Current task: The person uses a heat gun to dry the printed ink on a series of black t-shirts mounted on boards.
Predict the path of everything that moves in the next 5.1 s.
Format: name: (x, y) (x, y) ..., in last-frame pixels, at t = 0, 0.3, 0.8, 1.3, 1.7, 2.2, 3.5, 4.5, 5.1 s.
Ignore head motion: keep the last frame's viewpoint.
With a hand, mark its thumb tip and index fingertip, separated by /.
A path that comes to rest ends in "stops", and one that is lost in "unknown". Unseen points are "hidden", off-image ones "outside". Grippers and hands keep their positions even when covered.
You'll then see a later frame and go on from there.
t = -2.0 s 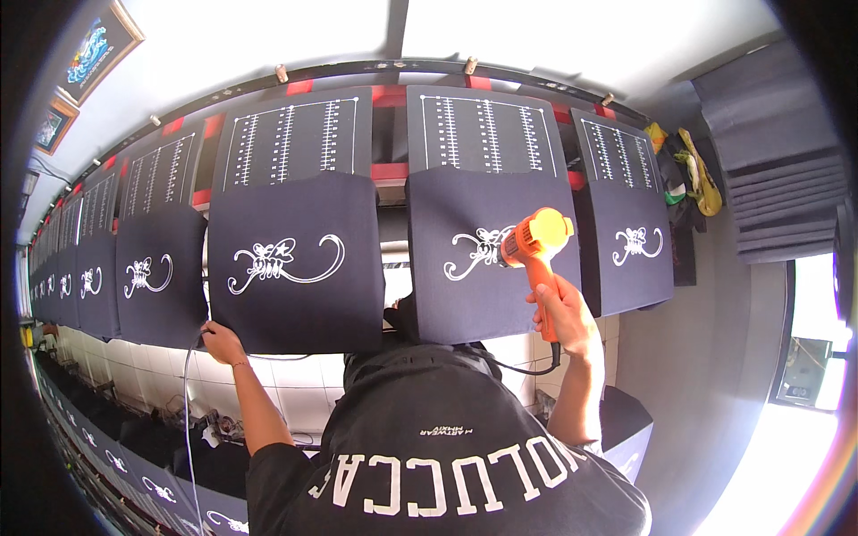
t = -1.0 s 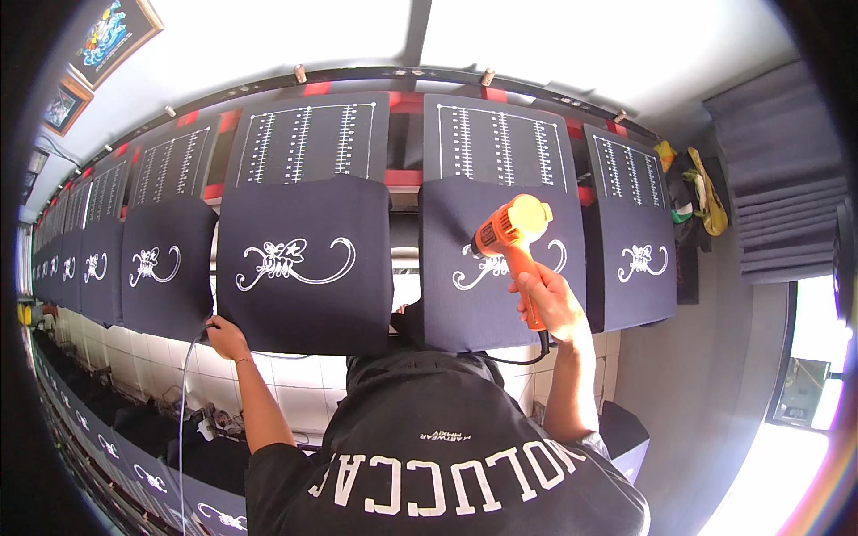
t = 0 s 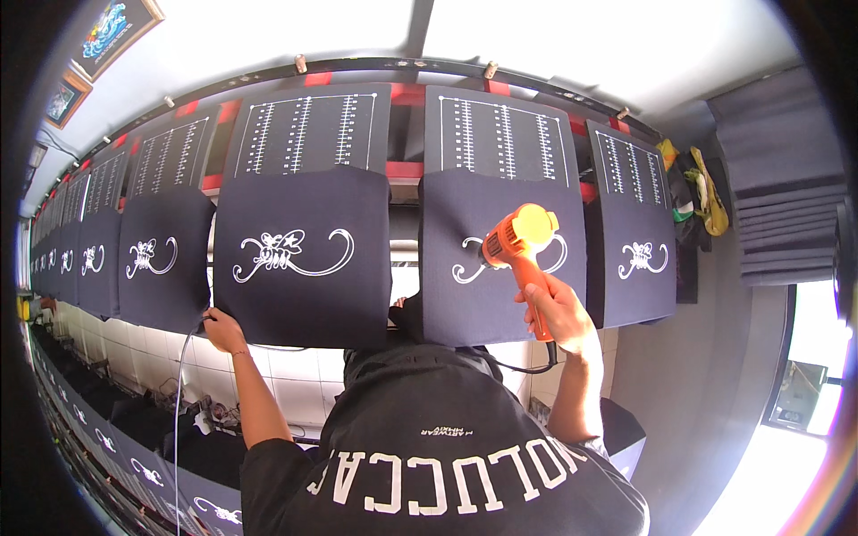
orange heat gun: (523, 247) (530, 248) (546, 258) (518, 265) (500, 275) (496, 258) (329, 212) (341, 220) (350, 241)
grey power cord: (177, 413) (177, 413) (181, 412) (176, 416) (178, 424) (181, 427) (138, 387) (143, 394) (137, 395)
left hand: (208, 308)/(213, 313) (208, 308)/(213, 312) (208, 307)/(215, 314) (208, 308)/(213, 311) (210, 307)/(214, 311) (211, 304)/(213, 308) (141, 316)/(147, 328) (143, 316)/(157, 329) (142, 315)/(156, 328)
right hand: (531, 286)/(523, 289) (537, 287)/(528, 289) (546, 295)/(539, 295) (528, 305)/(520, 303) (514, 315)/(505, 315) (509, 300)/(497, 295) (323, 253)/(330, 261) (335, 260)/(343, 261) (346, 286)/(351, 284)

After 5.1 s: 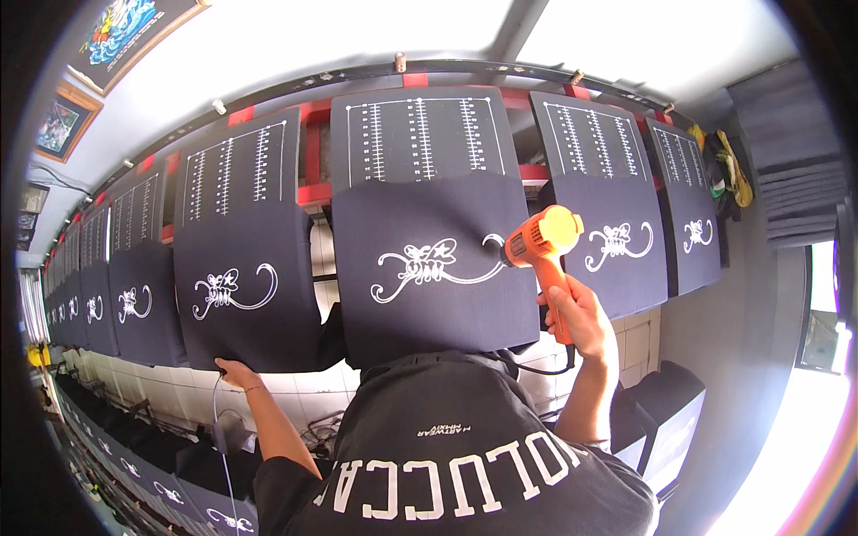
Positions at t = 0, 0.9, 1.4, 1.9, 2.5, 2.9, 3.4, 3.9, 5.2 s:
orange heat gun: (544, 248) (523, 275) (498, 274) (468, 259) (477, 244) (464, 236) (462, 231) (431, 238) (453, 255)
grey power cord: (223, 448) (229, 449) (223, 454) (242, 455) (208, 462) (175, 443) (193, 442) (199, 444) (199, 444)
left hand: (215, 357)/(231, 368) (215, 357)/(232, 364) (215, 358)/(232, 363) (236, 372)/(241, 360) (189, 385)/(189, 379) (185, 351)/(191, 351) stops
right hand: (554, 289)/(545, 287) (538, 316)/(530, 318) (515, 317)/(507, 312) (487, 301)/(477, 292) (488, 290)/(483, 290) (471, 277)/(468, 278) (470, 272)/(466, 273) (445, 283)/(441, 281) (466, 299)/(462, 296)

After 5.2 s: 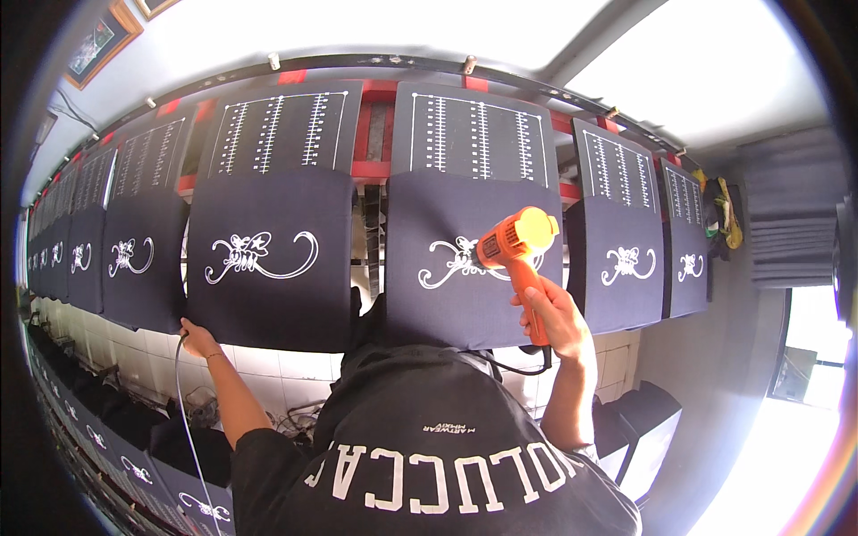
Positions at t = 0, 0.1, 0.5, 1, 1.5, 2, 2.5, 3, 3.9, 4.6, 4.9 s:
orange heat gun: (520, 249) (517, 246) (508, 263) (500, 249) (476, 233) (466, 235) (483, 245) (501, 255) (486, 273) (454, 265) (452, 270)
grey power cord: (185, 422) (183, 419) (175, 425) (210, 414) (195, 410) (167, 401) (178, 402) (167, 401) (175, 407) (168, 415) (177, 417)
left hand: (182, 317)/(188, 323) (182, 316)/(189, 323) (181, 318)/(187, 324) (197, 303)/(188, 299) (194, 299)/(186, 297) (181, 293)/(195, 303) stops
right hand: (530, 289)/(520, 288) (526, 288)/(517, 286) (524, 303)/(511, 298) (515, 287)/(504, 287) (489, 272)/(477, 271) (475, 280)/(467, 279) (491, 288)/(481, 283) (505, 299)/(499, 291) (493, 318)/(484, 308) (468, 310)/(459, 300) (468, 316)/(457, 307)

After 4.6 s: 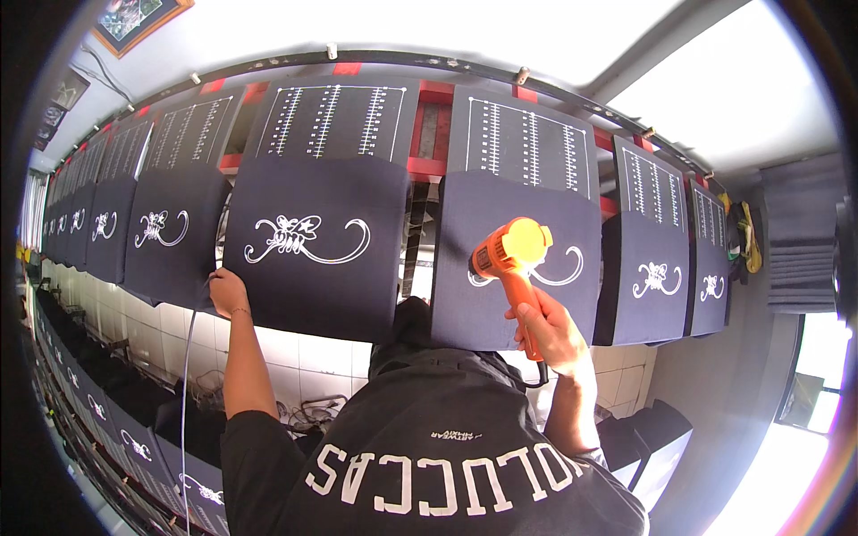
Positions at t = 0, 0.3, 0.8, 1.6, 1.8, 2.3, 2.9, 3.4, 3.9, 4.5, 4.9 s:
orange heat gun: (512, 261) (510, 265) (514, 268) (482, 245) (386, 222) (342, 207) (350, 207) (345, 210) (361, 208) (364, 223) (356, 240)
grey power cord: (184, 394) (193, 396) (183, 397) (205, 392) (197, 359) (147, 368) (149, 360) stops
left hand: (215, 271)/(223, 280) (216, 270)/(224, 281) (215, 270)/(223, 280) (218, 304)/(226, 308) (215, 323)/(221, 326) (147, 293)/(165, 292) (141, 285)/(156, 278) stops
right hand: (524, 304)/(512, 295) (523, 310)/(510, 302) (528, 311)/(515, 302) (487, 301)/(474, 288) (390, 280)/(397, 257) (336, 253)/(344, 262) (336, 254)/(348, 255) (333, 259)/(341, 262) (347, 255)/(358, 261) (353, 272)/(360, 279) (349, 290)/(355, 295)

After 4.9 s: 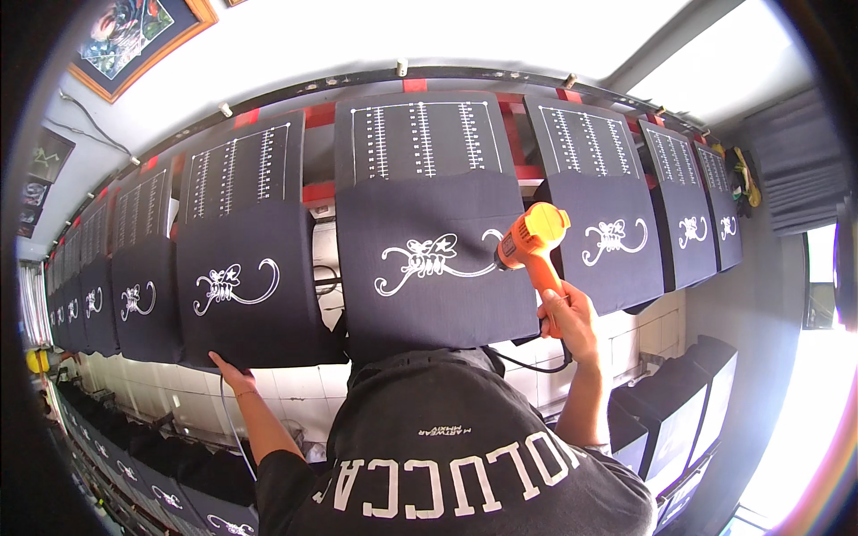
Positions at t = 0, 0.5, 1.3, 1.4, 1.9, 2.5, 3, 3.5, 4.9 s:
orange heat gun: (535, 247) (523, 258) (475, 256) (473, 250) (462, 253) (448, 250) (457, 225) (475, 217) (441, 226)
grey power cord: (235, 431) (221, 427) (226, 404) (225, 404) (229, 408) (231, 409) (232, 414) (235, 404) (213, 390)
left hand: (209, 353)/(222, 343) (201, 353)/(193, 362) (207, 334)/(198, 344) (207, 335)/(198, 345) (207, 336)/(199, 345) (208, 335)/(197, 345) (208, 336)/(198, 344) (207, 336)/(198, 345) (197, 338)/(189, 345)
right hand: (546, 289)/(540, 294) (534, 304)/(529, 306) (492, 299)/(488, 302) (490, 296)/(486, 298) (487, 300)/(483, 294) (471, 301)/(467, 293) (473, 273)/(471, 271) (486, 260)/(484, 262) (450, 274)/(449, 272)

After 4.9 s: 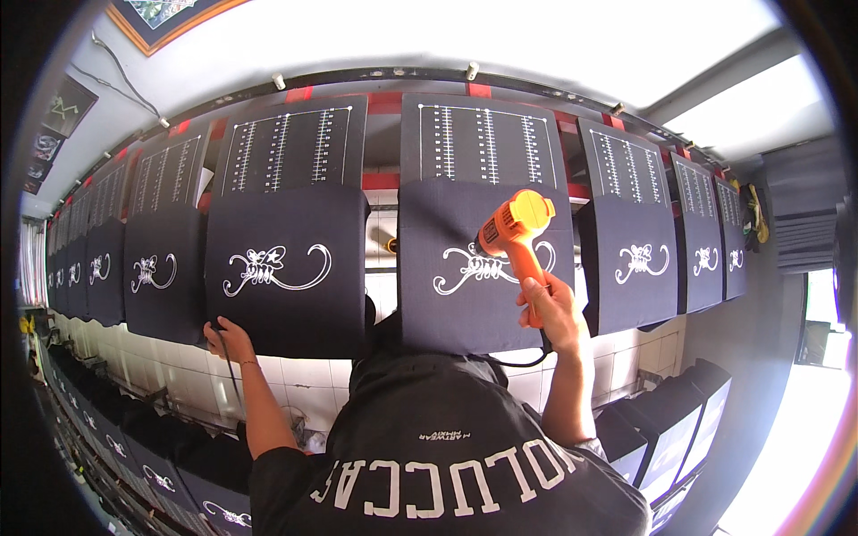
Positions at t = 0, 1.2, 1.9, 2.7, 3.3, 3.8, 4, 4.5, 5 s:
orange heat gun: (519, 234) (532, 260) (521, 260) (489, 239) (469, 242) (499, 244) (501, 254) (508, 246) (531, 265)
grey power cord: (232, 375) (217, 384) stops
right hand: (526, 280)/(519, 278) (536, 306)/(531, 304) (524, 309)/(519, 303) (499, 286)/(494, 285) (482, 292)/(478, 291) (505, 291)/(502, 287) (508, 306)/(505, 299) (512, 297)/(509, 295) (530, 312)/(526, 308)

